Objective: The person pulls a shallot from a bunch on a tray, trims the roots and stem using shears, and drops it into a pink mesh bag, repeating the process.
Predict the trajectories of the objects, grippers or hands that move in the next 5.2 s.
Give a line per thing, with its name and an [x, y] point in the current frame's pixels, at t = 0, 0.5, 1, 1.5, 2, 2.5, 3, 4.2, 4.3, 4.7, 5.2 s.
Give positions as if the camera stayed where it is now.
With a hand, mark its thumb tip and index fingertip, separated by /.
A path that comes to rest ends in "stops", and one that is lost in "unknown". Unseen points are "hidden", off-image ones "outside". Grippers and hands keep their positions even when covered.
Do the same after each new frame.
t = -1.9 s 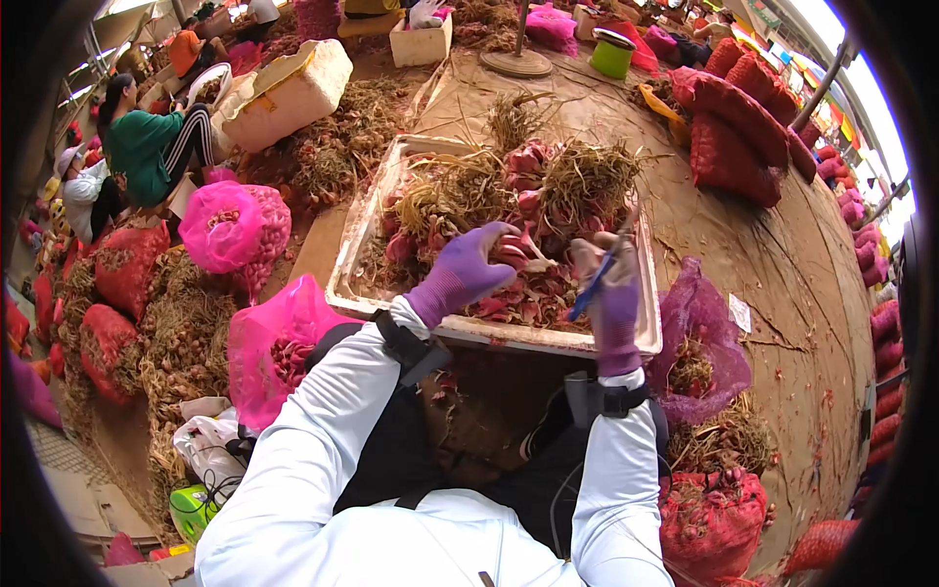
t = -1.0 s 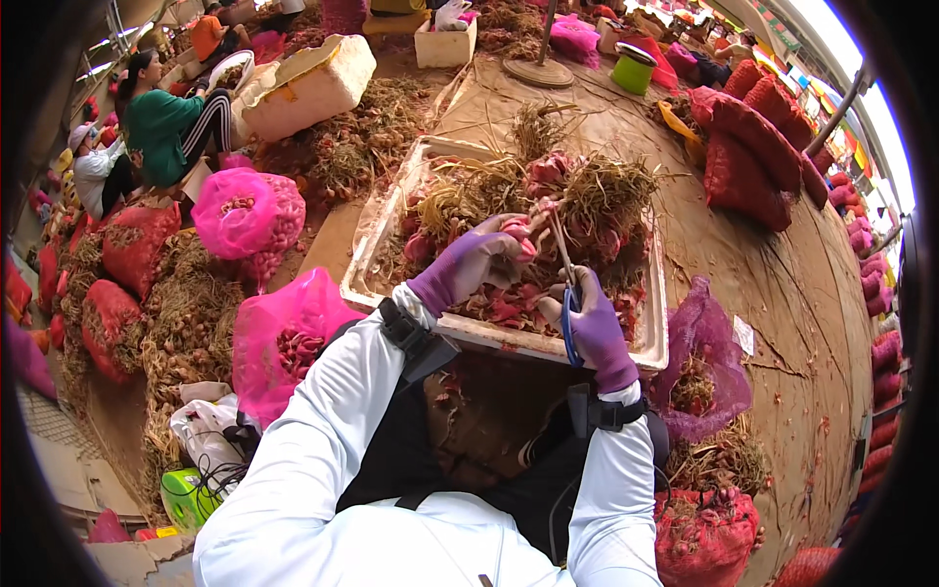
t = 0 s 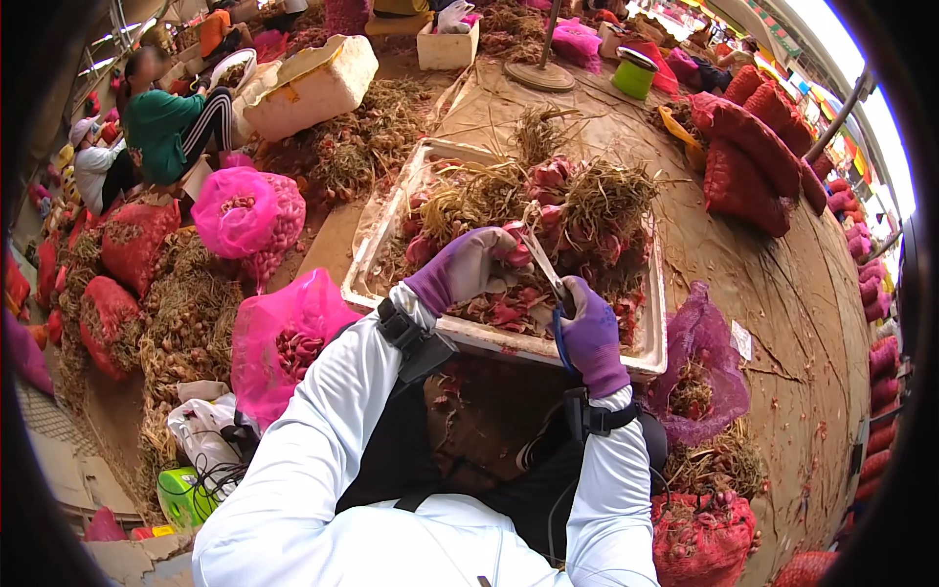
blue-handled shears: [560, 291] [583, 272] [600, 273] [583, 280] [614, 278] [574, 275] [613, 276] [544, 291] [542, 291] [584, 273] [585, 279]
red shallot cluster: [515, 245] [513, 243] [535, 256] [546, 283] [563, 272] [555, 287] [566, 287] [521, 252] [524, 252] [520, 258] [556, 284]
left hand: [509, 242]/[520, 243] [509, 245]/[519, 245] [540, 273]/[540, 244] [545, 267]/[551, 259] [556, 266]/[558, 243] [558, 311]/[562, 254] [564, 272]/[577, 267] [520, 220]/[529, 251] [520, 219]/[529, 251] [518, 222]/[532, 245] [557, 264]/[567, 271]
right hand: [533, 312]/[562, 291] [545, 292]/[569, 281] [565, 275]/[577, 264] [565, 280]/[572, 265] [590, 277]/[602, 257] [548, 289]/[569, 263] [579, 280]/[598, 260] [516, 320]/[550, 285] [515, 322]/[544, 292] [537, 290]/[562, 273] [558, 290]/[574, 265]

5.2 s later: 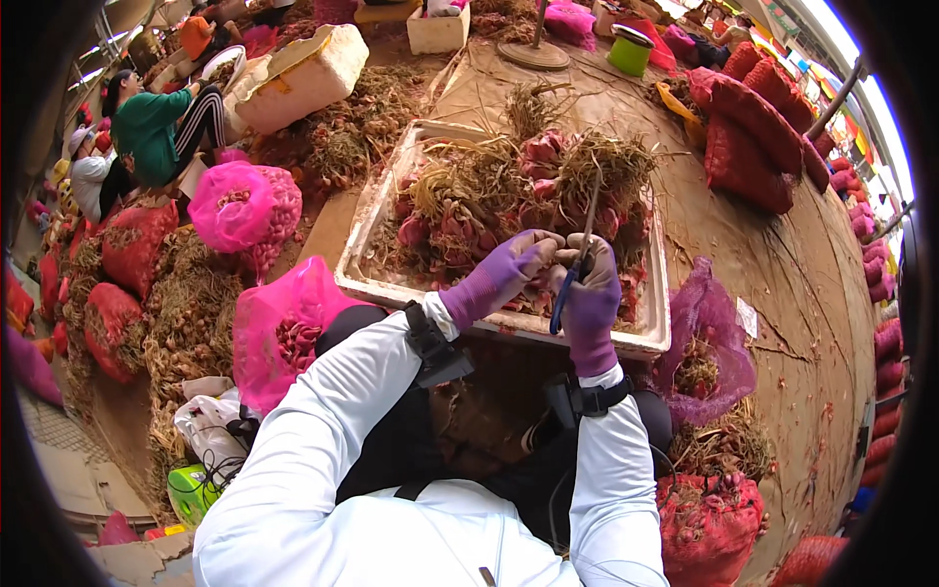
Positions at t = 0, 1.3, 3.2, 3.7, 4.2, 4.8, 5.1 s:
blue-handled shears: [581, 255] [539, 262] [590, 253] [591, 254] [594, 256] [594, 255] [602, 258]
red shallot cluster: [552, 261] [503, 199] [538, 271] [552, 269] stops
left hand: [551, 241]/[563, 248] [502, 189]/[509, 175] [532, 289]/[567, 225] [559, 280]/[567, 214] [555, 270]/[572, 234] [547, 273]/[563, 247] [546, 277]/[563, 254]
right hand: [554, 267]/[570, 240] [511, 284]/[539, 267] [559, 269]/[573, 241] [560, 259]/[579, 238] [565, 263]/[584, 240] [564, 264]/[579, 233] [569, 267]/[588, 241]

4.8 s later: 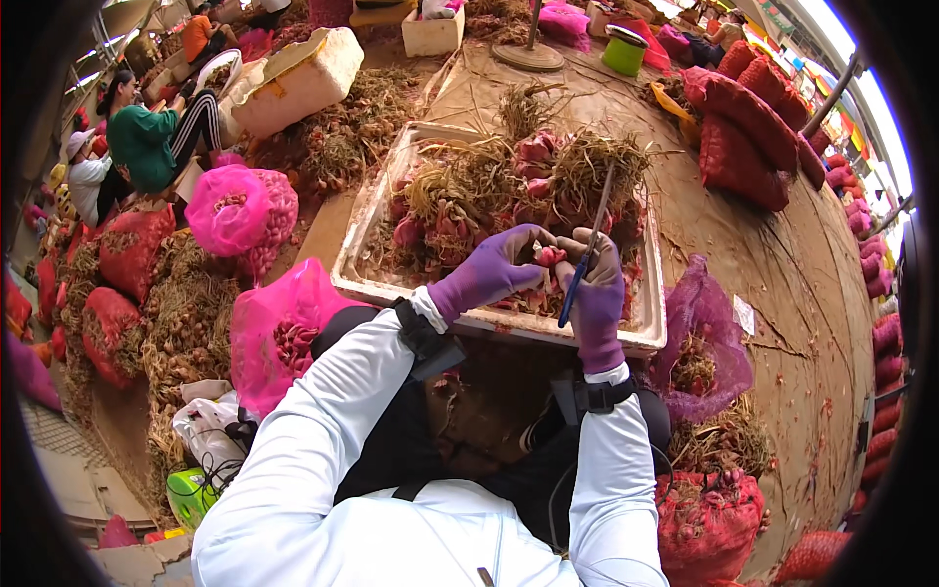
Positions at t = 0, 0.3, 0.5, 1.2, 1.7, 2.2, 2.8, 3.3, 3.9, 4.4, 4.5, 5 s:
blue-handled shears: [588, 252] [597, 256] [592, 257] [592, 251] [604, 251] [598, 251] [593, 257] [594, 252] [557, 253] [564, 256] [562, 257] [571, 258]
left hand: [542, 271]/[558, 245] [541, 274]/[558, 251] [544, 275]/[559, 255] [554, 289]/[564, 239] [542, 278]/[555, 230] [545, 278]/[559, 228] [541, 261]/[557, 241] [536, 240]/[554, 233] [534, 243]/[547, 243] [541, 246]/[558, 242] [542, 255]/[559, 248] [539, 243]/[559, 236]
right hand: [559, 262]/[574, 231] [564, 264]/[583, 239] [561, 269]/[580, 241] [568, 265]/[579, 242] [572, 261]/[590, 234] [565, 252]/[578, 234] [563, 255]/[578, 238] [568, 248]/[584, 231] [551, 255]/[565, 237] [542, 262]/[556, 243] [542, 264]/[553, 251] [553, 263]/[569, 249]

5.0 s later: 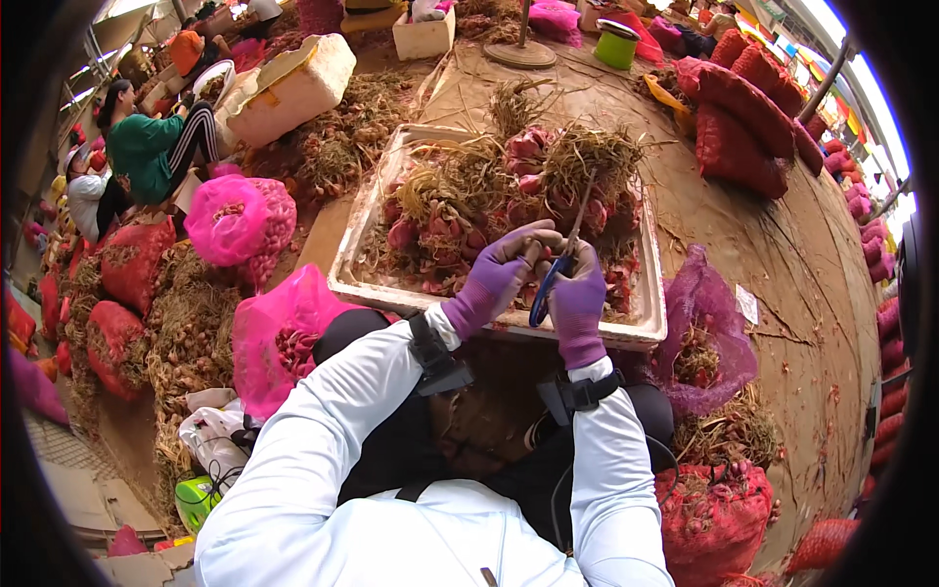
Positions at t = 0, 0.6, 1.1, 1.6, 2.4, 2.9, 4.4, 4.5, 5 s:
blue-handled shears: [568, 252] [558, 237] [543, 239] [567, 239] [569, 242] [559, 245] [562, 230] [558, 226] [567, 229]
red shallot cluster: [546, 257] [458, 237] [486, 230] [525, 238] [524, 242] [534, 249] hidden hidden hidden
left hand: [534, 238]/[554, 231] [457, 229]/[470, 211] [492, 241]/[495, 207] [522, 260]/[537, 204] [533, 264]/[531, 207] [535, 278]/[542, 226] [462, 259]/[461, 248] [506, 267]/[505, 254] [542, 259]/[554, 247]
right hand: [550, 259]/[566, 243] [558, 251]/[565, 231] [507, 249]/[525, 224] [539, 232]/[545, 223] [538, 244]/[552, 227] [534, 256]/[547, 232] [560, 243]/[572, 221] [560, 235]/[571, 216] [579, 249]/[582, 225]

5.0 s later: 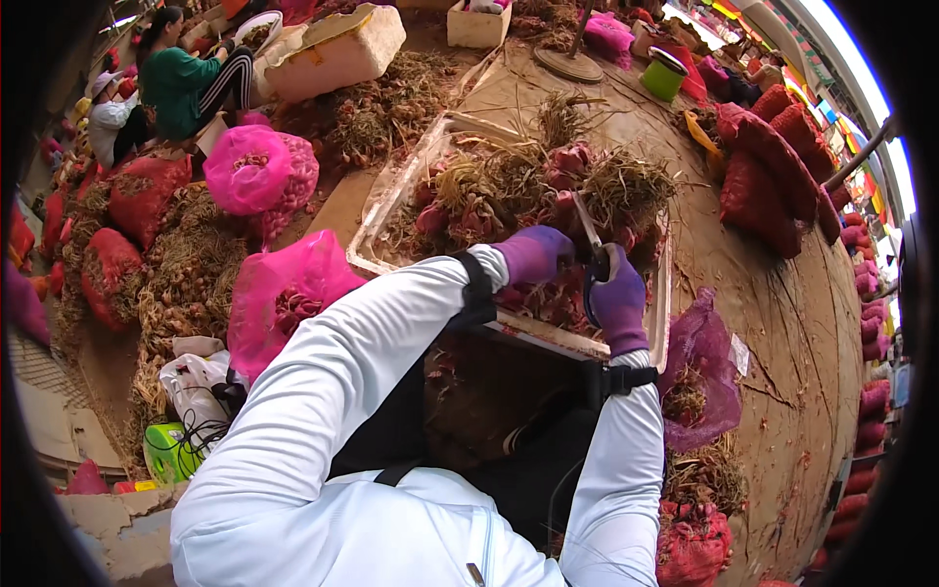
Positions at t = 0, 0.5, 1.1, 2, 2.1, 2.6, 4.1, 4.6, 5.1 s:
blue-handled shears: [597, 252] [614, 254] [636, 258] [637, 255] [646, 252] [602, 250] [477, 232] [608, 238] [641, 260]
small red shallot: [559, 266] [573, 259] [560, 233] [581, 264] [552, 253] hidden hidden hidden hidden
red shallot cluster: hidden hidden hidden hidden hidden hidden [422, 167] [552, 239] [595, 273]
left hand: [567, 276]/[581, 266] [568, 270]/[578, 252] [558, 234]/[560, 229] [581, 261]/[590, 252] [555, 256]/[551, 249] [329, 298]/[322, 291] [425, 159]/[439, 175] [553, 260]/[566, 233] [591, 287]/[595, 272]
right hand: [604, 274]/[612, 251] [590, 257]/[604, 235] [607, 256]/[626, 234] [598, 264]/[616, 238] [621, 255]/[638, 234] [581, 243]/[593, 228] [478, 211]/[454, 239] [575, 232]/[595, 214] [614, 263]/[632, 239]

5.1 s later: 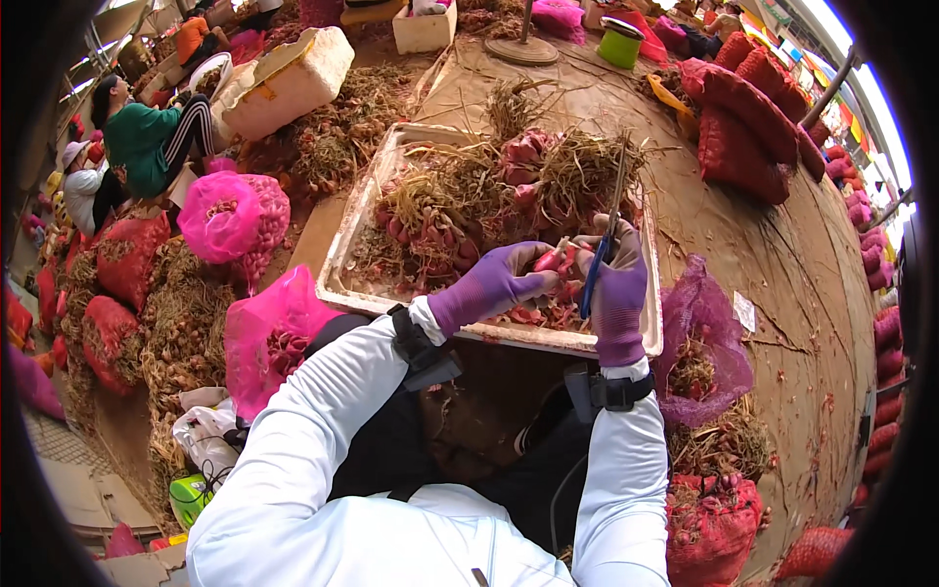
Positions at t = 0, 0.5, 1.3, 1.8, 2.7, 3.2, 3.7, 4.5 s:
blue-handled shears: [606, 239] [619, 238] [612, 237] [545, 269] [580, 246] [570, 249] [562, 254] [521, 267]
red shallot cluster: [559, 263] [523, 239] [530, 253] [488, 219] [537, 255] [520, 258] [512, 250] [485, 209]
left hand: [557, 279]/[561, 261] [522, 254]/[537, 225] [527, 250]/[544, 243] [482, 201]/[495, 219] [525, 241]/[542, 225] [514, 222]/[535, 239] [502, 213]/[534, 220] [460, 192]/[492, 199]
right hand: [577, 248]/[593, 219] [578, 237]/[593, 218] [582, 248]/[599, 218] [523, 287]/[539, 267] [547, 247]/[558, 230] [543, 264]/[557, 232] [535, 260]/[557, 226] [487, 309]/[526, 256]

